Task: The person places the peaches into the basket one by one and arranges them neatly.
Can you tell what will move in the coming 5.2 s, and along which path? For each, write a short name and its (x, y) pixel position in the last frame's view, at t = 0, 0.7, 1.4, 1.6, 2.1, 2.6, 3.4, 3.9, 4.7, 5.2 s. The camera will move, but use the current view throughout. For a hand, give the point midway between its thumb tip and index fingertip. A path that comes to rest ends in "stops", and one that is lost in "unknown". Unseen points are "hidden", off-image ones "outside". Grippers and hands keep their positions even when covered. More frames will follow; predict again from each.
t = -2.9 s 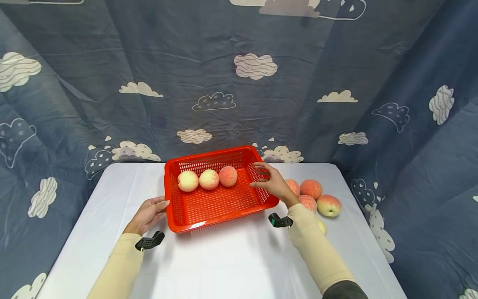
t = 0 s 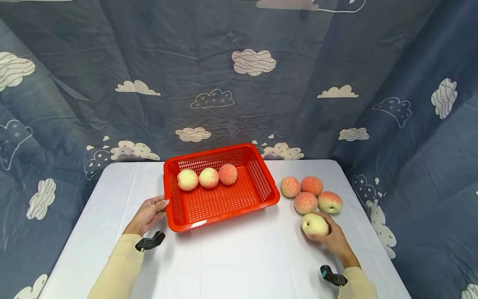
pale yellow peach: (314, 226) (302, 206) (283, 192) (278, 190) (263, 187) (245, 181) (214, 177) (203, 181) (189, 195) (189, 199)
right hand: (317, 221) (305, 202) (287, 189) (282, 187) (266, 184) (249, 178) (218, 177) (207, 180) (194, 193) (193, 196)

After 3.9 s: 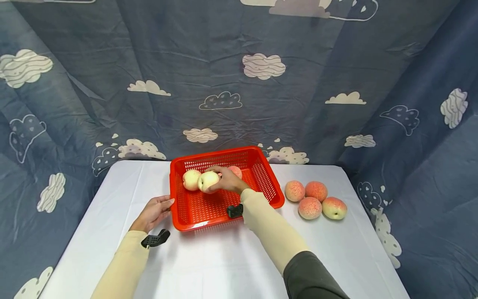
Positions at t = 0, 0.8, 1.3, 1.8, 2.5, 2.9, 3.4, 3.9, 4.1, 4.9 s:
pale yellow peach: (209, 182) (195, 195) (195, 199) (199, 202) stops
right hand: (213, 181) (199, 194) (199, 196) (202, 196) (214, 191) (228, 191) (253, 186) (285, 183) (300, 184) (338, 194)

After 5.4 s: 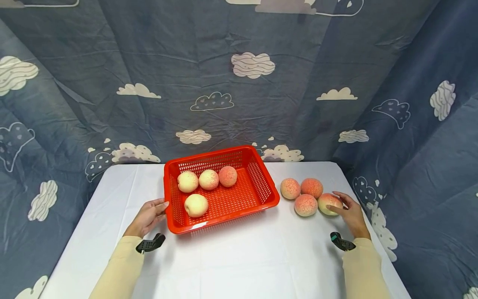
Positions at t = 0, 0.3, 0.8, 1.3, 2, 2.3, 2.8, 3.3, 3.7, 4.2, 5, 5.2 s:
pink and yellow peach: (330, 204) (332, 205) (331, 205) (336, 207) (333, 200) (326, 195) (309, 190) (291, 186) (277, 181) (258, 180) (228, 177) (224, 181)
right hand: (334, 196) (335, 199) (335, 200) (340, 201) (338, 193) (331, 190) (314, 185) (297, 182) (282, 178) (262, 177) (233, 176) (228, 180)

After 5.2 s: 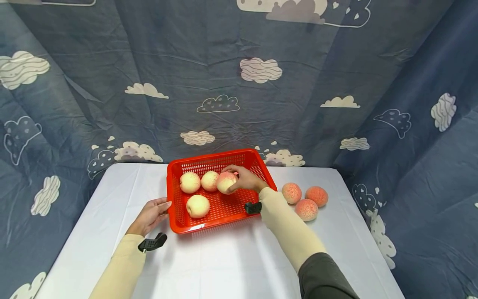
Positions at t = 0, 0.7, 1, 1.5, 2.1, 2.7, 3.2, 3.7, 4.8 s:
pink and yellow peach: (228, 183) (218, 195) (216, 196) stops
right hand: (231, 182) (224, 195) (221, 196) (218, 197) (220, 194) (235, 185) (254, 179) (279, 177) (313, 194)

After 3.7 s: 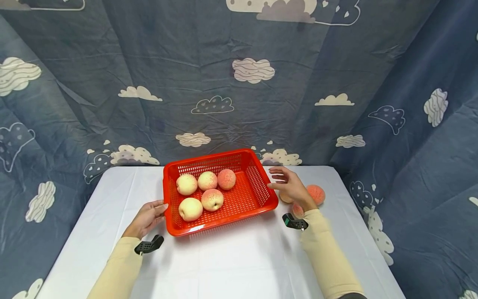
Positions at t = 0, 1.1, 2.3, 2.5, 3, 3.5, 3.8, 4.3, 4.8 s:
speckled pink peach: (298, 210) (298, 210) (302, 219) (303, 219) (301, 209) (294, 194) (284, 189) (268, 185) (256, 184)
right hand: (275, 176) (310, 193) (304, 213) (305, 213) (305, 203) (297, 188) (287, 184) (272, 181) (259, 181)

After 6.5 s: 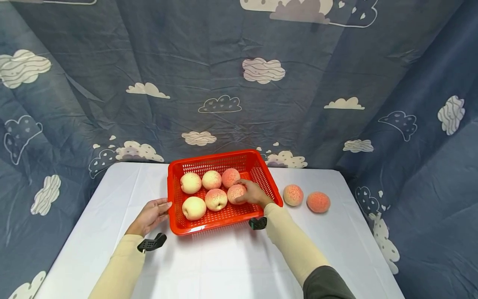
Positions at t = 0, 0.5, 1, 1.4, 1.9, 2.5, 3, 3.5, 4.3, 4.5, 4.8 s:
right hand: (241, 192) (240, 191) (240, 189) (241, 188) (251, 183) (277, 177) (304, 178) (326, 185) (323, 198) stops

